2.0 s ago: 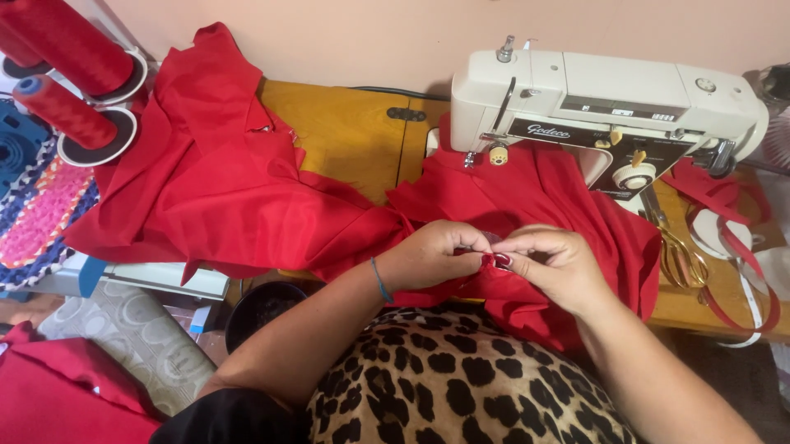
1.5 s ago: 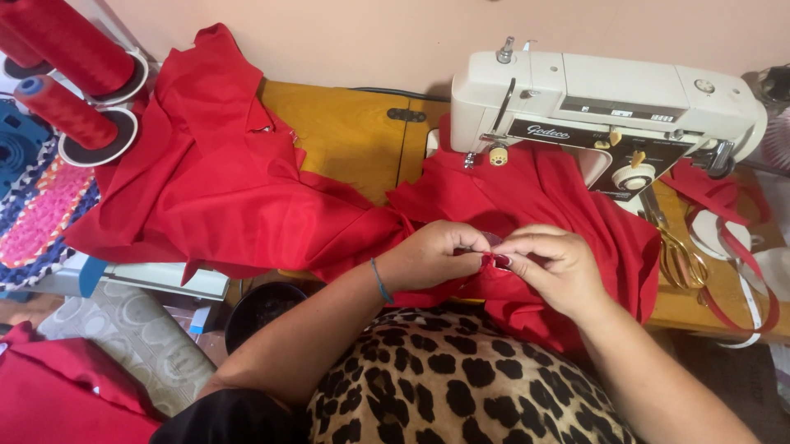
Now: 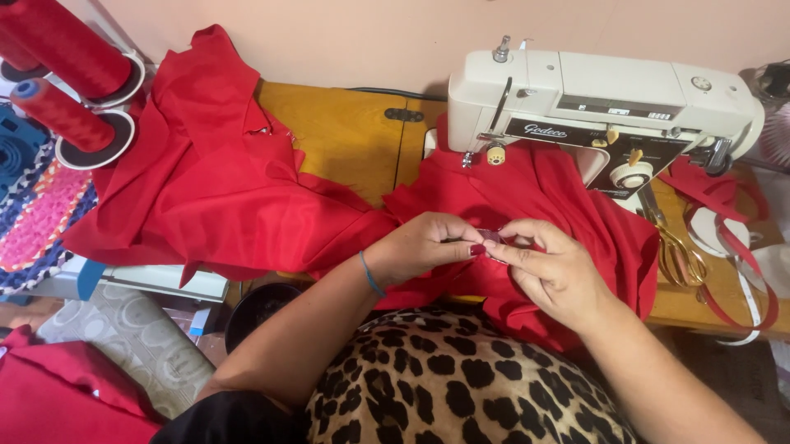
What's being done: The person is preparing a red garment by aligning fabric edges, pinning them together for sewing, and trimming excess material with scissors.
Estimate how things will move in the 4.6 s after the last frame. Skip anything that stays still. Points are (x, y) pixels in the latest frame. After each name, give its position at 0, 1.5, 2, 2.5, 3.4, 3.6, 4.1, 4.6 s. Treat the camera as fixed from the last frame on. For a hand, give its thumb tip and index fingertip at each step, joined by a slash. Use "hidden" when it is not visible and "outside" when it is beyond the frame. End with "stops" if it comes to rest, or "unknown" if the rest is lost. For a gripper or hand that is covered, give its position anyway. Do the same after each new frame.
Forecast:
left hand: (482, 247)/(493, 252) (470, 239)/(480, 245) (473, 266)/(481, 264) (471, 277)/(480, 273) (447, 247)/(464, 245) (466, 265)/(475, 253) (475, 261)/(481, 260) (469, 263)/(479, 258)
right hand: (509, 258)/(490, 249) (493, 269)/(486, 259) (497, 266)/(485, 257) (494, 284)/(490, 268) (494, 268)/(492, 257) (491, 264)/(489, 257) stops

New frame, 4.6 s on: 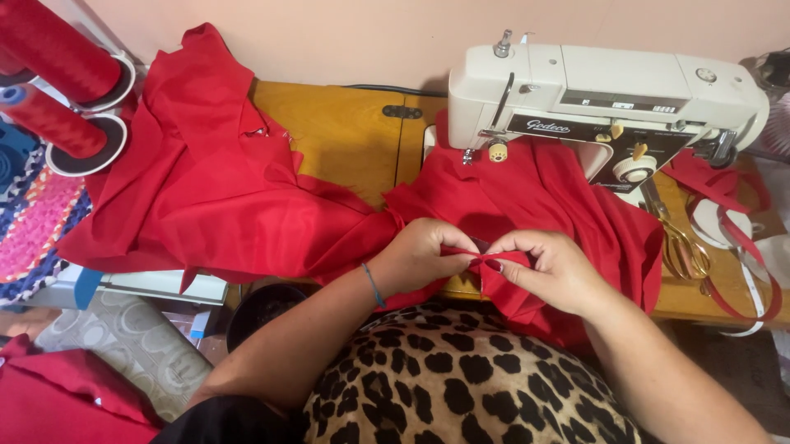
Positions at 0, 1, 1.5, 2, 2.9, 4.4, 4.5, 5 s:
red garment: (385, 227) (386, 228) (386, 225) (381, 228) (396, 214) (398, 215) (401, 218) (409, 235)
left hand: (472, 265)/(482, 259) (479, 277)/(482, 273) (469, 288)/(470, 292) (469, 311)/(471, 311) (451, 273)/(459, 266) (454, 188)/(457, 181) (458, 190)/(461, 186) (466, 201)/(468, 197)
right hand: (494, 268)/(487, 259) (482, 275)/(482, 272) (482, 283)/(475, 276) (484, 212)/(465, 187) (474, 228)/(481, 201) (492, 186)/(490, 177) (488, 194)/(480, 189) (490, 205)/(488, 189)

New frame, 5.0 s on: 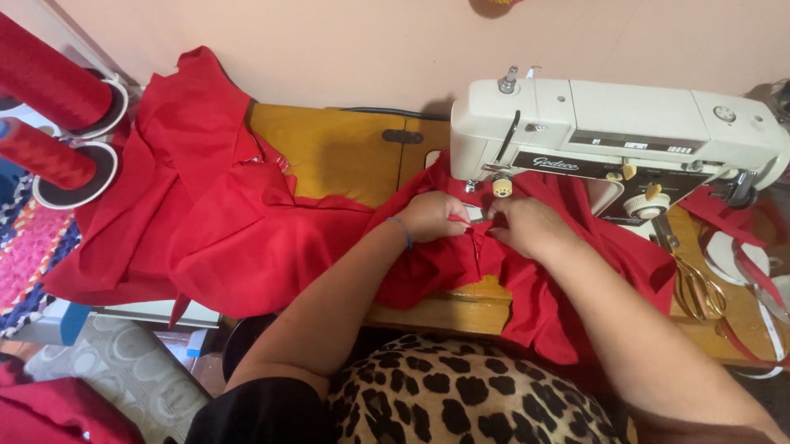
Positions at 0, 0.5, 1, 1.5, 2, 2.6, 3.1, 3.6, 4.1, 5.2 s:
red garment: (409, 265) (410, 266) (412, 266) (415, 264) (406, 252) (384, 234) (388, 233) (385, 234) (385, 235) (381, 226)
left hand: (468, 232)/(471, 226) (470, 229)/(473, 224) (470, 231)/(471, 225) (466, 226)/(461, 218) (446, 215)/(448, 206) (446, 270)/(466, 236) (476, 246)/(485, 221) (461, 251)/(466, 227) (463, 254)/(466, 228) (465, 240)/(463, 213)
right hand: (493, 236)/(492, 218) (487, 234)/(482, 224) (495, 238)/(488, 224) (487, 247)/(482, 219) (483, 255)/(473, 231) (483, 258)/(474, 241) (481, 260)/(476, 241) (483, 262)/(472, 244) (485, 258)/(472, 245) (478, 198)/(485, 180)

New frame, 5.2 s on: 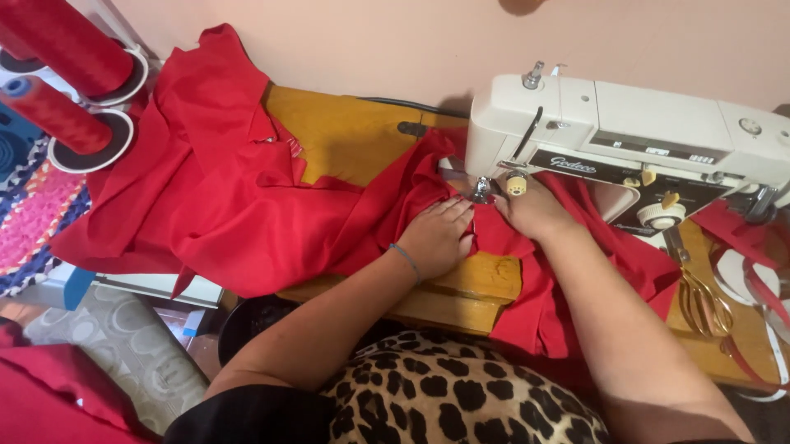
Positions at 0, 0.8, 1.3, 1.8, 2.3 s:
left hand: (473, 239)/(473, 211) (476, 224)/(478, 196) stops
right hand: (489, 198)/(497, 181) (480, 240)/(484, 204) (510, 193)/(516, 198) (490, 197)/(500, 189) (488, 190)/(497, 179)

